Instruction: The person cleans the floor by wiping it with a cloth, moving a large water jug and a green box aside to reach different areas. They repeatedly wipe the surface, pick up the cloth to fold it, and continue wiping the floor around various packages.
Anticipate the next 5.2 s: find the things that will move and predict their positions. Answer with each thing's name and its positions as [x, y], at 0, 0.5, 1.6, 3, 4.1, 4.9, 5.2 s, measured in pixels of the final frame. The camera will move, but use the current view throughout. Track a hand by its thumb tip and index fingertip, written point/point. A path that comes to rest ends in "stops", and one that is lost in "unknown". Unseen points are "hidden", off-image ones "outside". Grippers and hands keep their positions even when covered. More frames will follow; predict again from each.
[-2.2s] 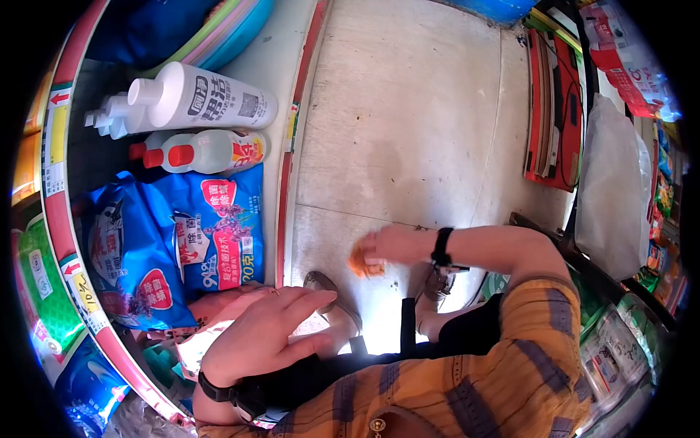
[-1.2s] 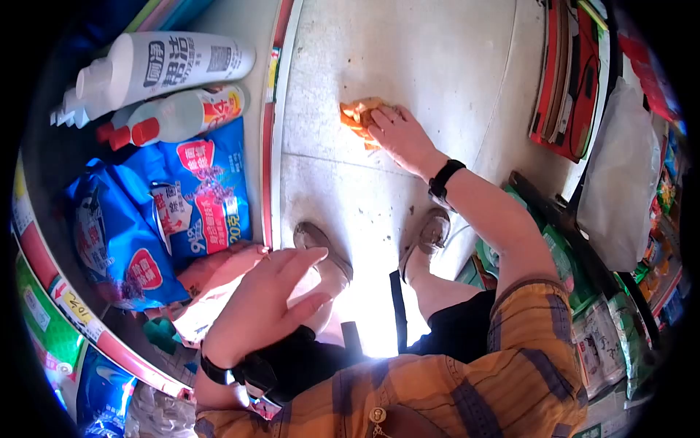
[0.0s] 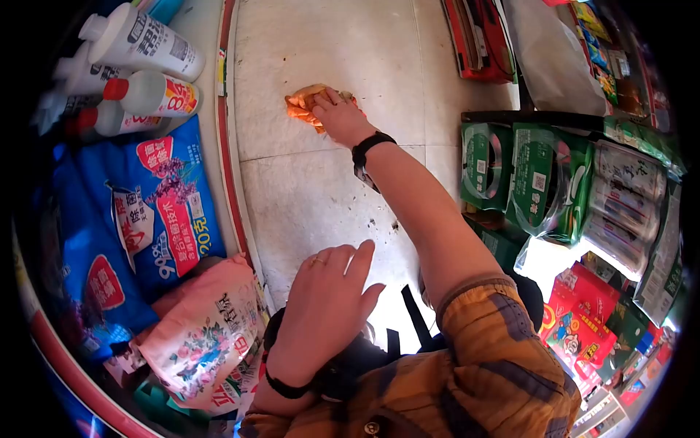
orange cleaning cloth: [313, 105] [348, 249] [428, 139] [420, 157] [424, 176] [392, 179] [387, 166]
left hand: [374, 284]/[368, 242] [356, 348]/[346, 314] [404, 354]/[398, 314] [415, 370]/[412, 332] [407, 371]/[410, 331] stops
right hand: [326, 119]/[318, 109] [360, 246]/[353, 245] [415, 121]/[442, 113] [436, 127]/[461, 130] [443, 163]/[459, 168] [401, 181]/[417, 179] [411, 148]/[413, 144]

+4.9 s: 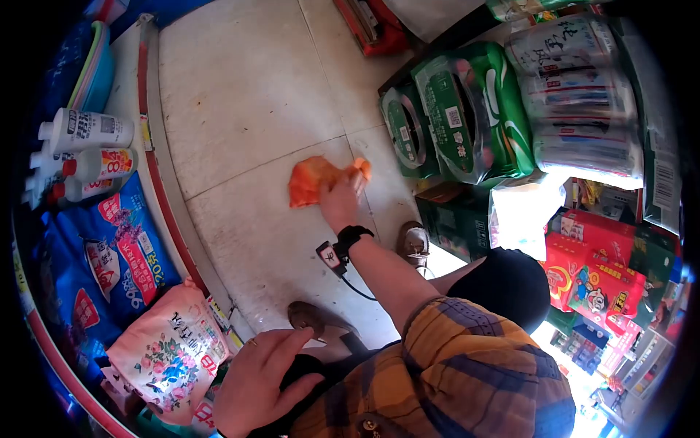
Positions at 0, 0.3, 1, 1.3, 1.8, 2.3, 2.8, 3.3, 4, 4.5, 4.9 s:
orange cleaning cloth: [322, 178] [307, 167] [285, 161] [290, 165] [275, 124] [218, 136] [211, 220] [216, 218] [213, 232] [230, 262] [226, 251]
left hand: [316, 376]/[305, 330] [314, 374]/[301, 328] [315, 370]/[303, 322] [314, 370]/[302, 322] [304, 374]/[290, 324] [283, 368]/[269, 317] [270, 366]/[257, 315] [270, 365]/[259, 313] [277, 377]/[264, 326] [282, 387]/[266, 336] unknown
right hand: [329, 178]/[349, 171] [324, 141]/[327, 138] [297, 173]/[290, 148] [293, 178]/[286, 166] [283, 126]/[278, 107] [213, 159]/[209, 139] [216, 239]/[208, 235] [213, 237]/[208, 234] [219, 247]/[216, 246] [230, 278]/[229, 276] [226, 270]/[226, 266]

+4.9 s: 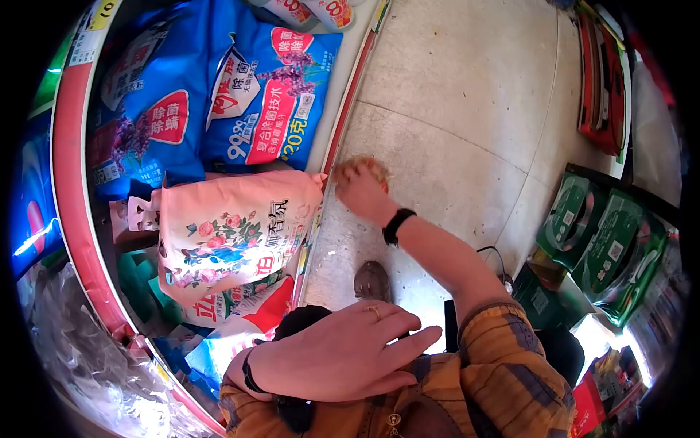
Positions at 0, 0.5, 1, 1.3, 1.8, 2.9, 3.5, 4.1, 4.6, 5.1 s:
orange cleaning cloth: [360, 174] [359, 178] [369, 135] [340, 249] [410, 141] [457, 102] [461, 171] [446, 242] [501, 139] [444, 177]
right hand: [346, 191]/[347, 187] [345, 194]/[344, 187] [366, 160]/[359, 136] [341, 262]/[335, 256] [409, 155]/[404, 139] [453, 117]/[452, 99] [466, 176]/[454, 160] [451, 245]/[446, 237] [513, 140]/[507, 120] [450, 189]/[443, 172]

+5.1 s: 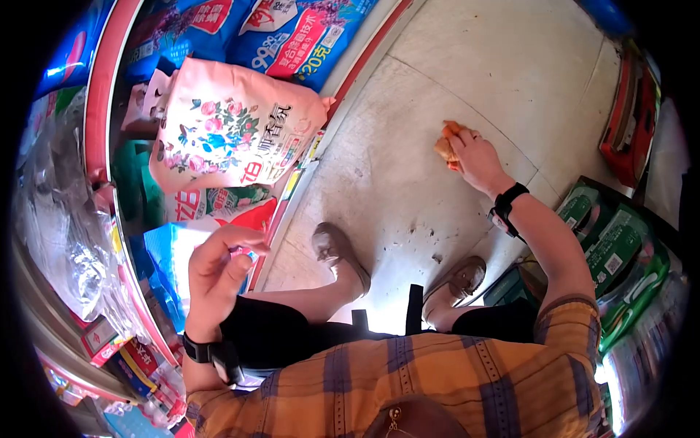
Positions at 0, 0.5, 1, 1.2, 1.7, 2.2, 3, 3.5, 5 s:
orange cleaning cloth: [452, 143] [509, 116] [494, 123] [537, 136] [534, 120] [560, 136] [520, 104] [379, 155] [350, 205]
left hand: [250, 259]/[258, 237] [295, 263]/[292, 237] [321, 270]/[324, 241] [328, 285]/[334, 256] [343, 291]/[350, 263] [346, 289]/[350, 255] [331, 296]/[337, 265] [328, 304]/[330, 277] [311, 298]/[315, 269]
right hand: [455, 157]/[452, 138] [501, 135]/[504, 117] [520, 124]/[530, 111] [519, 143]/[529, 140] [536, 127]/[542, 118] [550, 139]/[556, 140] [508, 103]/[520, 104] [379, 156]/[376, 146] [353, 212]/[345, 206]

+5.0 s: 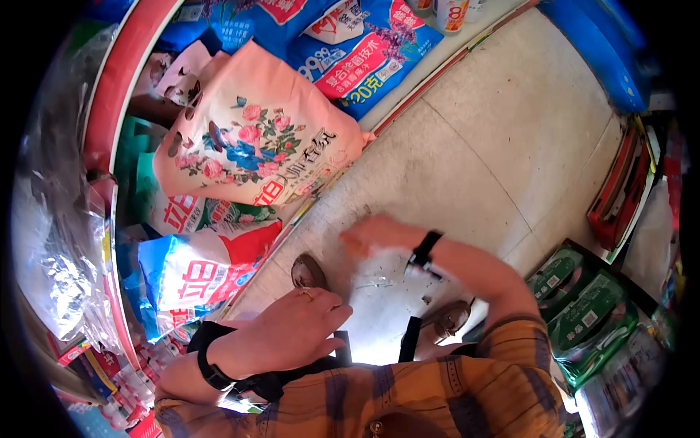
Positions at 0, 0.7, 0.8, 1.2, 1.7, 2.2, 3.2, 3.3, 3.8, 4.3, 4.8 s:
orange cleaning cloth: [357, 241] [369, 210] [391, 189] [398, 211] [399, 214] [400, 214] [399, 213] [400, 213] [399, 212] [409, 217] [366, 225]
left hand: [335, 341]/[343, 313] [337, 348]/[348, 319] [340, 348]/[350, 320] [342, 347]/[352, 319] [346, 341]/[351, 320] [348, 345]/[360, 315] [342, 347]/[355, 316] [342, 346]/[354, 315] [346, 346]/[355, 316] [342, 347]/[353, 319] [341, 340]/[345, 320]
right hand: [359, 249]/[351, 241] [369, 221]/[364, 209] [380, 208]/[376, 191] [378, 226]/[372, 213] [382, 227]/[374, 212] [381, 226]/[372, 211] [378, 224]/[369, 206] [380, 224]/[370, 206] [378, 223]/[369, 205] [398, 222]/[390, 212] [357, 245]/[353, 238]

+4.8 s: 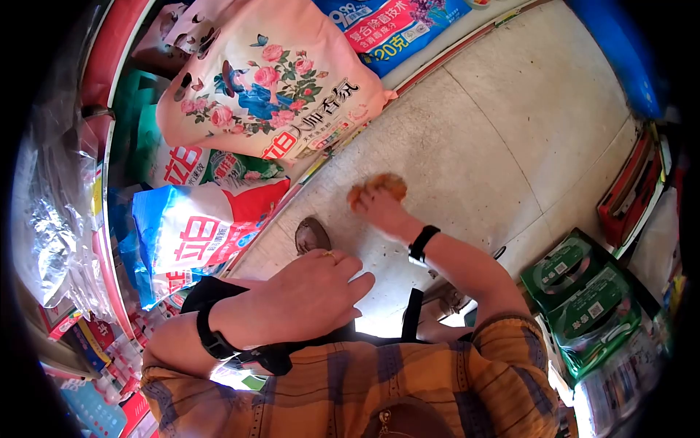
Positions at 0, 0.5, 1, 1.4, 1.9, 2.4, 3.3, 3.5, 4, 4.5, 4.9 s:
orange cleaning cloth: [377, 191] [429, 127] [399, 193] [462, 188] [440, 211] [462, 180] [437, 174] [445, 182] [582, 150] [557, 127] [424, 193]
left hand: [351, 307]/[357, 285] [346, 314]/[362, 285] [360, 316]/[376, 284] [389, 276]/[397, 245] [425, 200]/[424, 176] [405, 174]/[395, 176] [417, 150]/[435, 156] [398, 153]/[412, 151] [390, 215]/[405, 183] [369, 225]/[381, 196] [394, 246]/[408, 218]
right hand: [367, 210]/[363, 204] [435, 143]/[429, 122] [412, 199]/[407, 189] [464, 177]/[459, 163] [451, 223]/[444, 186] [518, 193]/[527, 187] [448, 193]/[448, 146] [458, 187]/[449, 154] [597, 164]/[603, 151] [545, 142]/[564, 128] [435, 202]/[426, 187]

